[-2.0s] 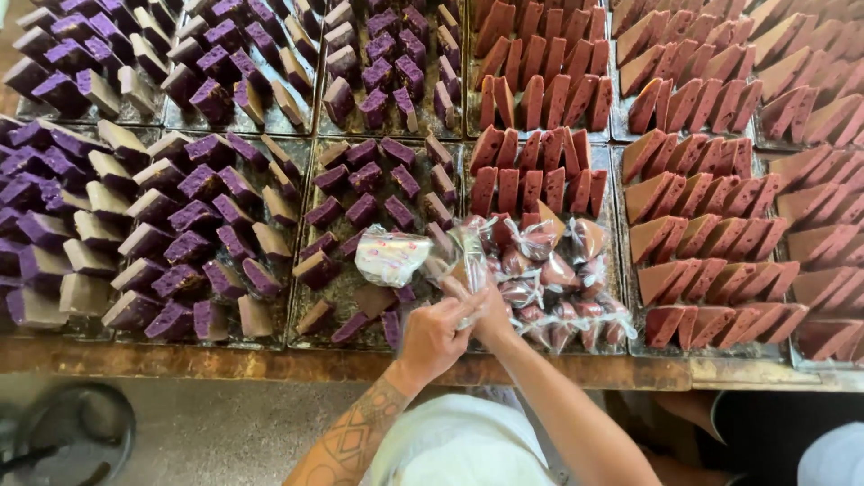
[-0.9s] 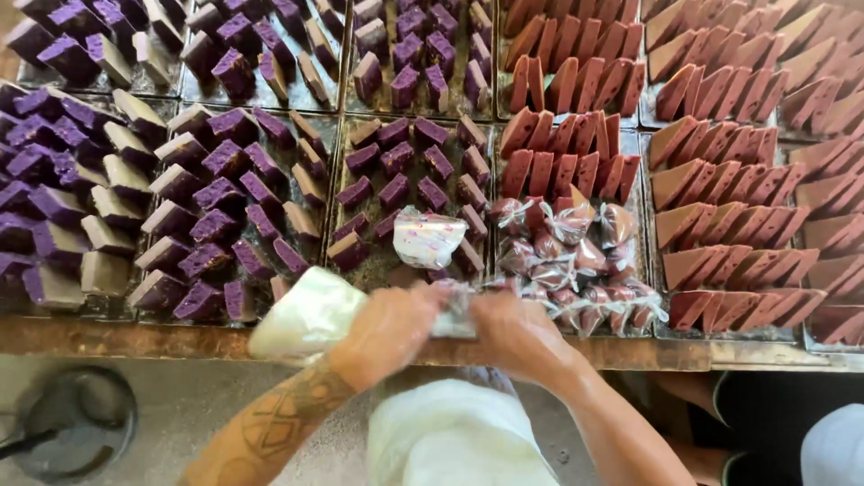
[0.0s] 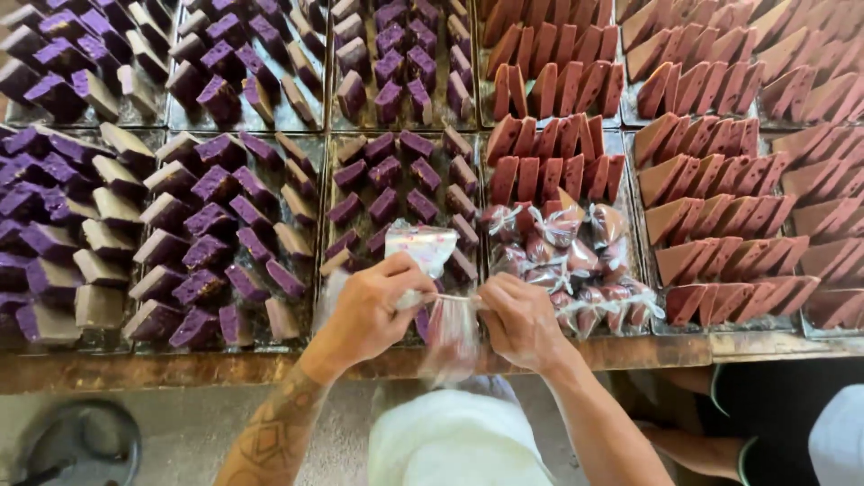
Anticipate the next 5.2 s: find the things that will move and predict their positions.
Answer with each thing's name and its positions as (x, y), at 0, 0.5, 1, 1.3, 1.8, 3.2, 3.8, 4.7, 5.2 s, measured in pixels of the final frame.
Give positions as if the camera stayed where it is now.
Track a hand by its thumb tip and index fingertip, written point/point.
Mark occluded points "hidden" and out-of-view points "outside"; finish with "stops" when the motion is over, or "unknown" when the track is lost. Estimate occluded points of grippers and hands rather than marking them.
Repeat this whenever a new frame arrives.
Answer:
bunch of clear plastic bags: (337, 297) (422, 349) (435, 283) (476, 380) (531, 343) (468, 338) (360, 387) (387, 383) (424, 393)
red cake slice in clear bag: (452, 337) (466, 277) (511, 321) (526, 353) (592, 314) hidden hidden hidden hidden
clear plastic bag: hidden hidden hidden hidden hidden (488, 320) (395, 366) (405, 333) (453, 307)
left hand: (424, 299)/(430, 289) (461, 282)/(463, 270) (491, 298)/(507, 283) (525, 322)/(528, 324) (598, 305)/(595, 300) (488, 303)/(478, 295) (382, 350)/(378, 339) (413, 382)/(412, 366) (446, 354)/(444, 353)
right hand: (489, 307)/(487, 299) (472, 283)/(477, 283) (511, 277)/(515, 280) (533, 329)/(542, 312) (605, 321)/(608, 309) (491, 302)/(488, 287) (409, 332)/(416, 327) (409, 357)/(423, 375) (480, 319)/(483, 310)

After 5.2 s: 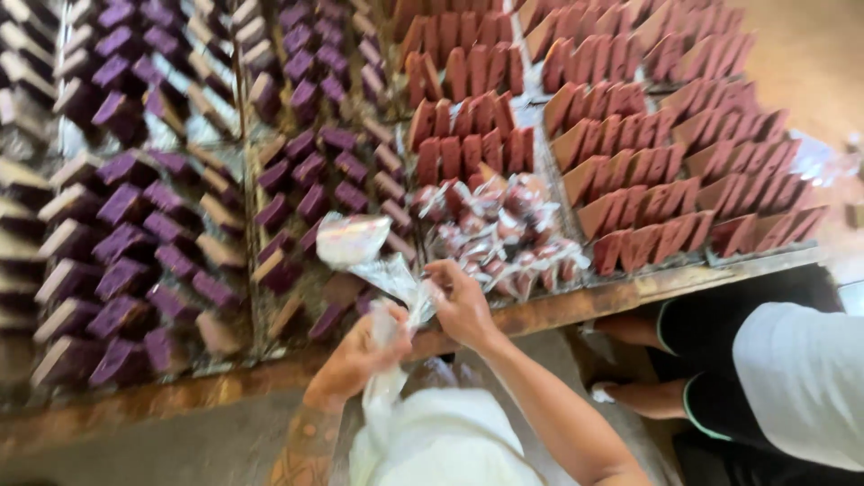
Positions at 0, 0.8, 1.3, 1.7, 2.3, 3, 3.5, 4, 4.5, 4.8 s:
bunch of clear plastic bags: (382, 371) (386, 348) (424, 330) (450, 274) (422, 309) (468, 343) (457, 338) (399, 326) (277, 329) (377, 320)
red cake slice: (487, 177) (511, 185) (526, 180) (517, 226) (468, 239) (482, 289) (480, 282) (426, 276) (414, 271) (425, 269)
clear plastic bag: (398, 283) (397, 300) (431, 273) (458, 202) (469, 227) (488, 274) (487, 268) (425, 267) (413, 266) (428, 272)
left hand: (398, 330)/(396, 329) (384, 325)/(377, 311) (414, 293)/(414, 281) (434, 220)/(434, 199) (484, 258)/(485, 224) (480, 274)/(481, 252) (473, 264)/(481, 249) (410, 261)/(418, 251) (393, 286)/(392, 258) (395, 266)/(397, 258)
right hand: (427, 291)/(429, 282) (508, 188)/(489, 154) (529, 179)/(526, 161) (535, 237)/(523, 206) (479, 252)/(468, 245) (495, 267)/(495, 265) (502, 261)/(513, 258) (452, 265)/(464, 266) (443, 263)/(431, 255) (428, 277)/(424, 280)

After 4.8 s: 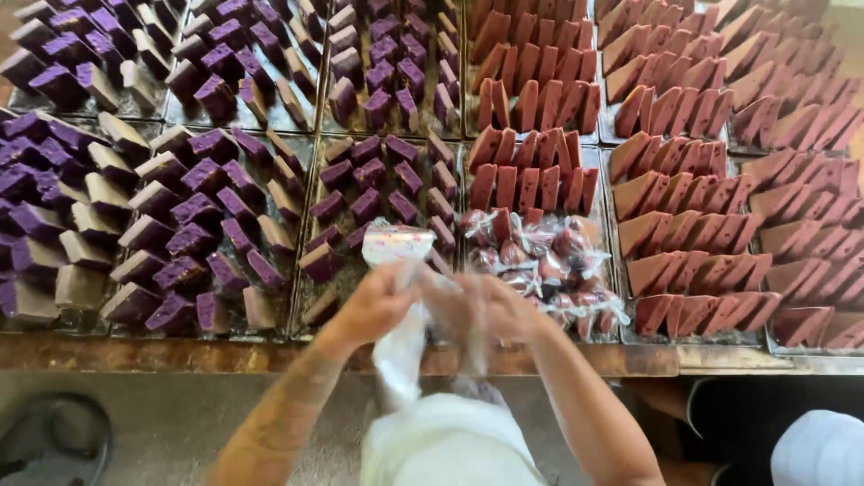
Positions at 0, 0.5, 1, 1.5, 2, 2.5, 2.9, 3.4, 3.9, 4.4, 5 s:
bunch of clear plastic bags: (401, 348) (410, 296) (432, 365) (369, 334) (466, 318) (435, 301) (519, 332) (526, 351) (487, 370) (456, 367) (442, 371)
red cake slice: (456, 308) (450, 264) (445, 272) (455, 317) (467, 325) (482, 332) (499, 346) (564, 270) (574, 249) stops
clear plastic bag: (459, 313) (450, 270) (444, 275) (455, 317) (467, 325) (482, 332) (499, 346) (564, 270) (574, 249) stops
left hand: (429, 300)/(433, 293) (420, 303)/(425, 291) (433, 295)/(440, 293) (433, 321)/(452, 297) (472, 318)/(483, 305) (494, 322)/(502, 308) (522, 335)/(525, 323) (535, 295)/(544, 282) (492, 310)/(499, 302) (480, 319)/(488, 310) (471, 338)/(481, 328)
right hand: (458, 316)/(454, 317) (476, 305)/(469, 296) (445, 304)/(437, 311) (467, 313)/(460, 299) (487, 325)/(489, 306) (518, 311)/(523, 310) (534, 355)/(539, 342) (603, 271)/(609, 274) (776, 271)/(777, 261) outside (772, 465)/(769, 416)

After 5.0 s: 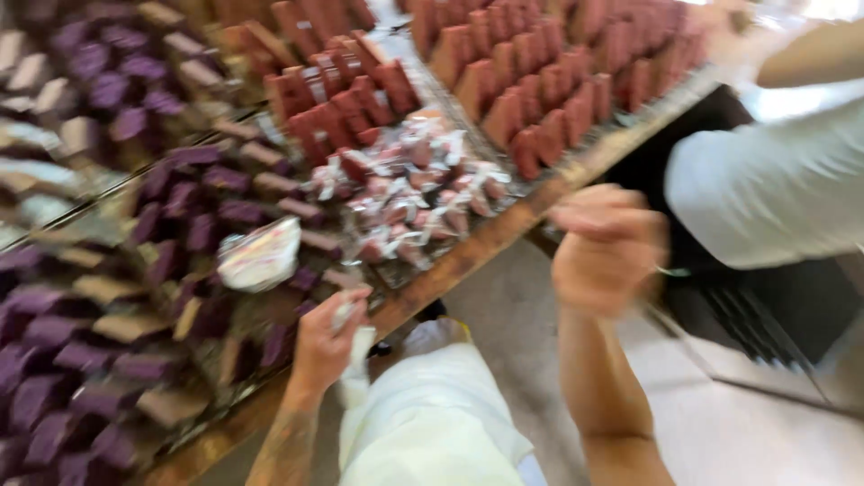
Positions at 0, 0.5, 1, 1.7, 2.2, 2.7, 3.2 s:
bunch of clear plastic bags: (355, 354) (351, 339) (364, 327) (329, 391) (285, 438) (291, 439) (304, 382)
clear plastic bag: hidden (351, 259) (374, 246) (354, 245) (325, 295) (267, 334) (299, 293)
left hand: (360, 306)/(364, 289) (368, 292)/(361, 238) (372, 267)/(369, 252) (320, 342)/(313, 315) (218, 414)/(240, 407) (273, 376)/(271, 371) (257, 321)/(261, 317)
right hand: (608, 251)/(591, 208) (364, 271)/(368, 258) (386, 241)/(381, 237) (404, 187)/(404, 190) (355, 303)/(355, 301) (306, 352)/(313, 349) (334, 267)/(336, 257)

